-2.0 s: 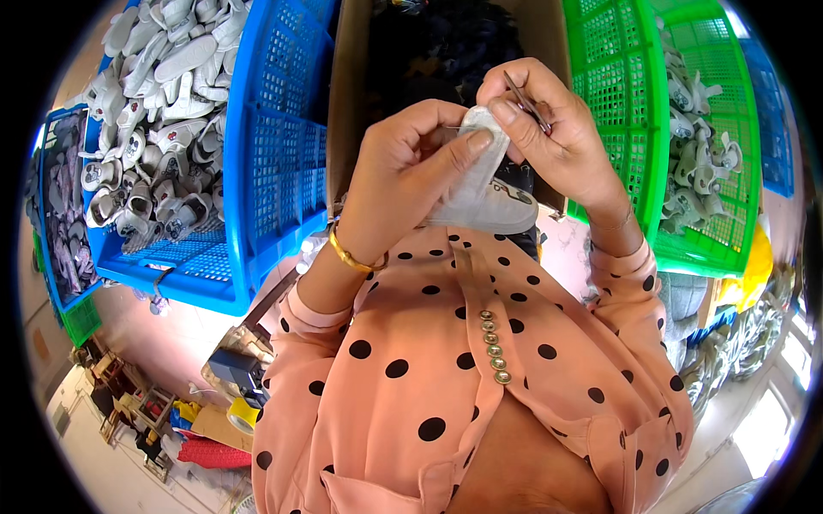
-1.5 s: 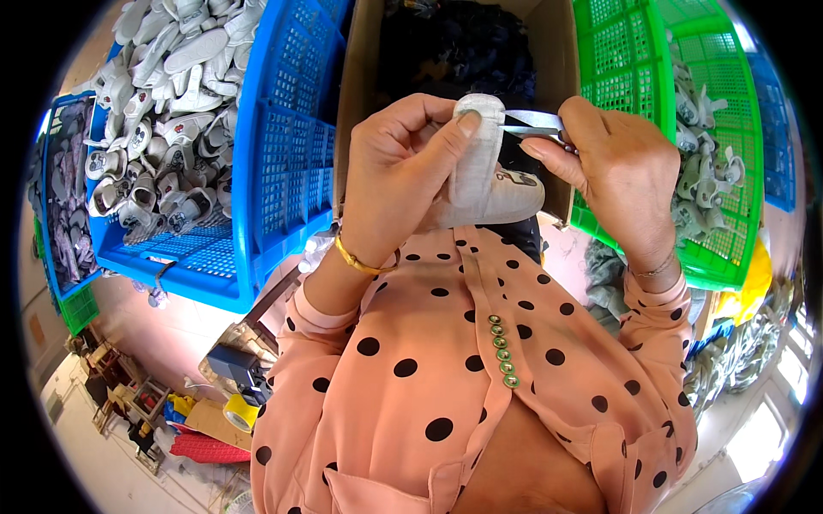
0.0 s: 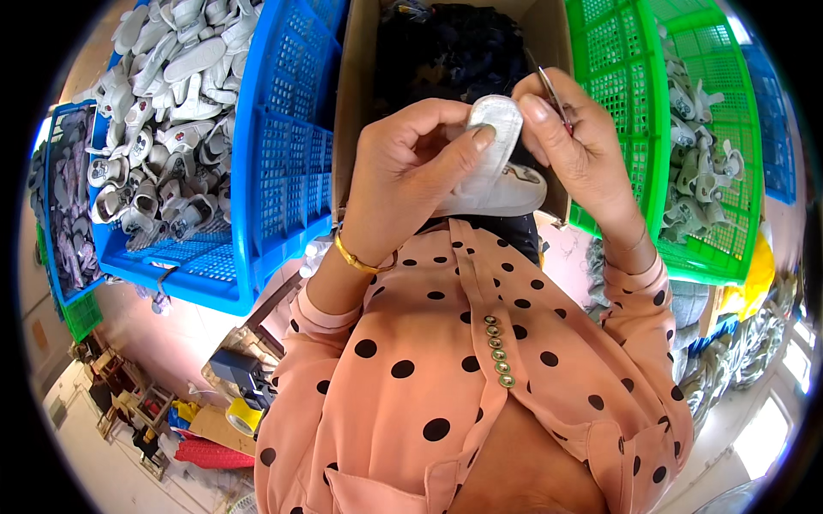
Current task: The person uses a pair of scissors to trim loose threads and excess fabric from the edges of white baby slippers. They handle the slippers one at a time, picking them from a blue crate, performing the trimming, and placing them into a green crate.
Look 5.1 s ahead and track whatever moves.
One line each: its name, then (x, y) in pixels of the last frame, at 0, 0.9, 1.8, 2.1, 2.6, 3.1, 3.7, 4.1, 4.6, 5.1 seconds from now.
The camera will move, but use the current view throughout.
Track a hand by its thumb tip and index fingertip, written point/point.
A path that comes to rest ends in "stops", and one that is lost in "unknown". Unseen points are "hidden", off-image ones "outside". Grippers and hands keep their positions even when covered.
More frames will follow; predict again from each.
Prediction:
small metal thread scissors: (552, 96) (536, 125) (527, 129) (522, 128) (563, 92) (544, 153) (561, 81) (518, 127) (565, 103) (576, 154)
white baby slipper with tractor print: (489, 177) (473, 181) (469, 187) (471, 188) (482, 184) (490, 197) (501, 176) (484, 163) (504, 131) (497, 138)
left hand: (490, 143)/(485, 129) (463, 128)/(463, 127) (445, 118)/(448, 126) (454, 124)/(455, 128) (470, 130)/(471, 132) (484, 130)/(486, 147) (494, 156)/(486, 149) (471, 114)/(466, 136) (487, 147)/(476, 138) (453, 190)/(467, 153)
right hand: (513, 111)/(525, 110) (539, 148)/(564, 116) (514, 152)/(570, 152) (516, 148)/(571, 149) (527, 140)/(555, 121) (501, 154)/(520, 149) (533, 91)/(526, 124) (496, 139)/(514, 131) (558, 110)/(537, 124) (538, 146)/(547, 108)

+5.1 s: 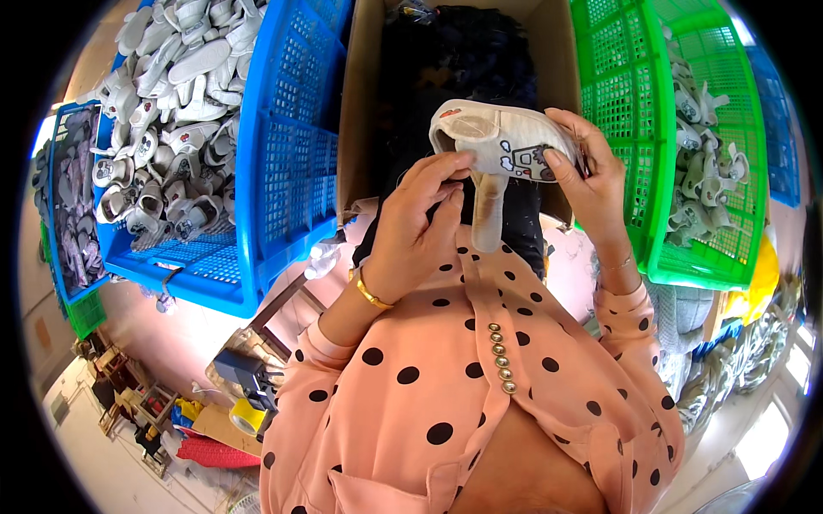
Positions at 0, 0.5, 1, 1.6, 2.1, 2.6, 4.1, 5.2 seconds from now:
small metal thread scissors: (581, 159) (537, 199) (508, 213) (531, 243) (528, 243) (527, 236) (498, 247) (480, 233)
white baby slipper with tractor print: (502, 144) (467, 183) (480, 216) (475, 248) (486, 250) (477, 246) (472, 250) (462, 253)
left hand: (458, 196)/(471, 159) (485, 224)/(485, 198) (464, 224)/(457, 212) (444, 199)/(446, 203) (463, 250)/(469, 241) (447, 217)/(448, 214) (458, 245)/(462, 237) (443, 241)/(450, 228)
right hand: (543, 152)/(552, 113) (514, 195)/(508, 150) (492, 214)/(490, 189) (511, 244)/(509, 222) (505, 244)/(503, 220) (504, 239)/(507, 214) (489, 259)/(519, 256) (479, 245)/(484, 229)

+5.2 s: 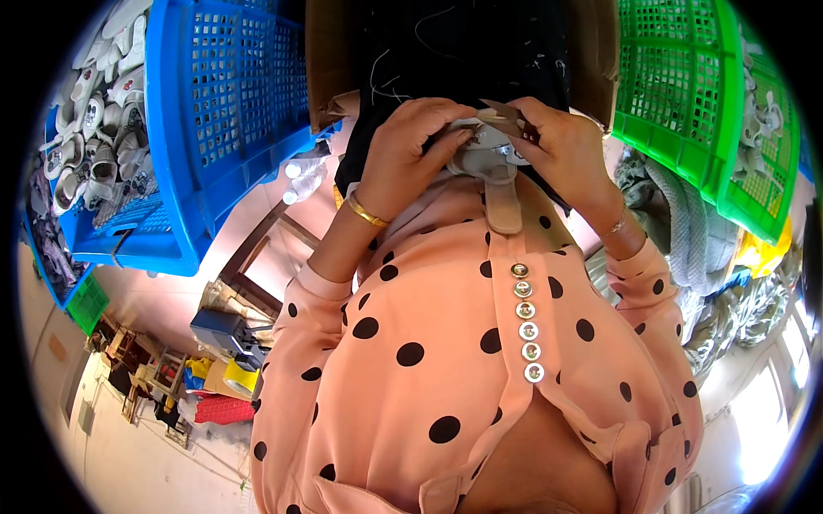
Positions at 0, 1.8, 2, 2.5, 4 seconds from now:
small metal thread scissors: (509, 121) (533, 123) (494, 141) (524, 135) (558, 101)
white baby slipper with tractor print: (486, 148) (485, 192) (474, 201) (475, 188) (501, 151)
left hand: (458, 131)/(468, 112) (471, 164)/(478, 159) (474, 164)/(483, 158) (457, 157)/(467, 148) (478, 113)/(485, 107)
right hand: (509, 137)/(515, 116) (513, 159)/(532, 149) (505, 141)/(515, 125) (505, 152)/(510, 149) (548, 118)/(554, 95)

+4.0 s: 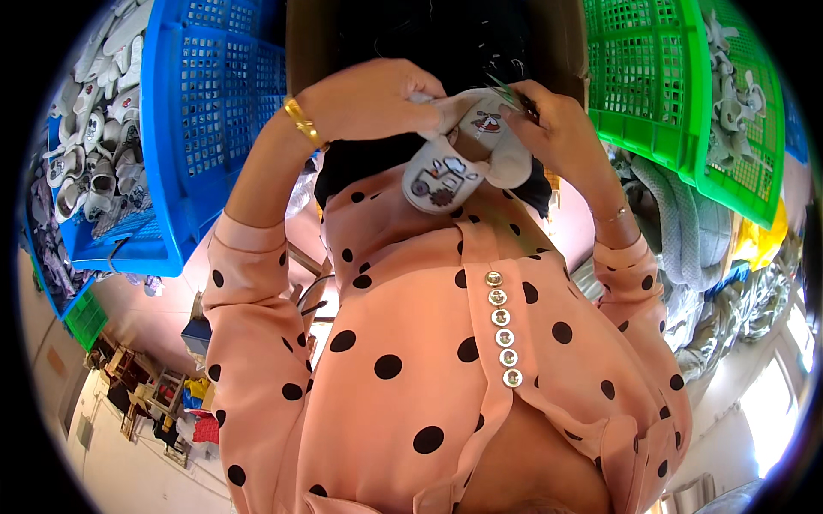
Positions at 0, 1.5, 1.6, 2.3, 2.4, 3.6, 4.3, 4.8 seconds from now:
small metal thread scissors: (517, 99) (539, 102) (540, 105) (524, 111) (522, 110) (523, 103) (491, 151) (531, 78)
white baby slipper with tractor print: (463, 152) (458, 152) (458, 152) (475, 156) (476, 156) (472, 160) (465, 152) (431, 40)
left hand: (433, 116)/(443, 112) (479, 112)/(482, 109) (478, 113)/(481, 110) (483, 117)/(489, 111) (484, 118)/(491, 111) (426, 79)/(428, 67) (460, 144)/(465, 128) (416, 48)/(411, 19)
right hand: (507, 116)/(514, 94) (522, 117)/(542, 111) (531, 123)/(567, 111) (558, 126)/(560, 127) (558, 124)/(557, 125) (496, 116)/(508, 100) (489, 152)/(498, 125) (498, 96)/(498, 63)

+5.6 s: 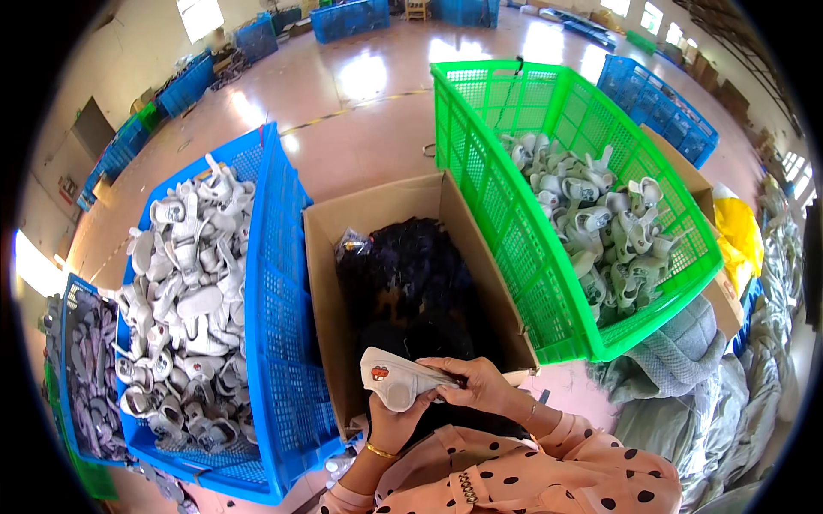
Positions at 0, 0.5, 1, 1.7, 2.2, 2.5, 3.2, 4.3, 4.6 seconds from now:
small metal thread scissors: (450, 378) (474, 320) (492, 299) (511, 274) (456, 332) (444, 331) (445, 337) (449, 389) (464, 377)
white baby slipper with tractor print: (403, 379) (419, 326) (409, 317) hidden hidden hidden hidden hidden hidden
left hand: (432, 394)/(419, 374) (432, 351)/(426, 348) (428, 365)/(433, 357) (221, 386)/(229, 387) (285, 364)/(283, 364) (278, 367)/(279, 364) (274, 375)/(269, 373) (409, 381)/(409, 377) outside
right hand: (437, 394)/(422, 358) (467, 332)/(446, 315) (474, 316)/(427, 315) (520, 255)/(491, 265) (442, 332)/(437, 344) (432, 338)/(428, 347) (431, 342)/(425, 349) (437, 407)/(439, 418) (455, 392)/(458, 402)

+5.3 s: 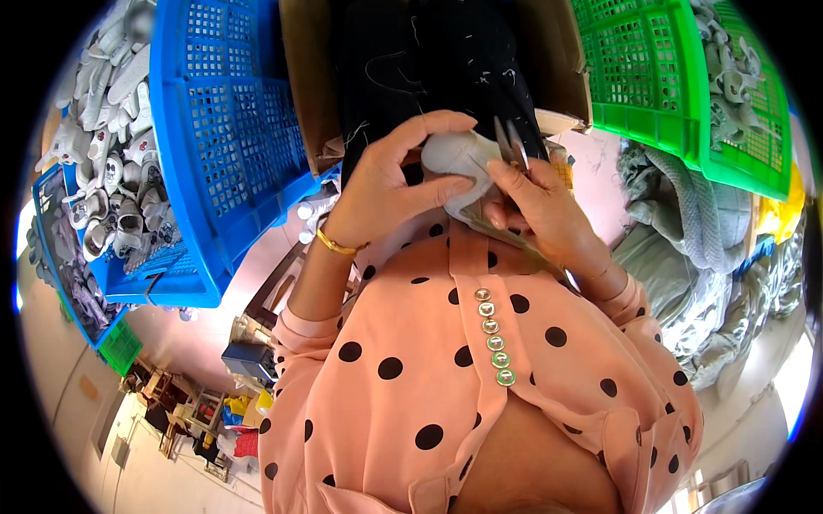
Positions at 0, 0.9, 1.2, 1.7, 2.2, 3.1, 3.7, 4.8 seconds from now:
small metal thread scissors: (512, 148) (501, 141) (499, 142) (542, 79) (503, 144) (510, 128) (469, 143) (461, 134)
white baby slipper: (463, 171) (460, 160) (461, 161) (464, 161) (463, 166) (456, 147) (433, 164) (434, 166)
left hand: (466, 188)/(468, 127) (471, 178)/(464, 115) (472, 180)/(467, 116) (463, 174)/(461, 121) (454, 123)/(455, 118) (418, 107)/(434, 101) (448, 150)/(453, 138) (424, 124)/(426, 122)
right hand: (497, 158)/(493, 188) (487, 157)/(539, 150) (485, 156)/(533, 149) (552, 59)/(537, 107) (499, 156)/(525, 148) (482, 147)/(484, 169) (441, 167)/(433, 172) (466, 146)/(500, 146)

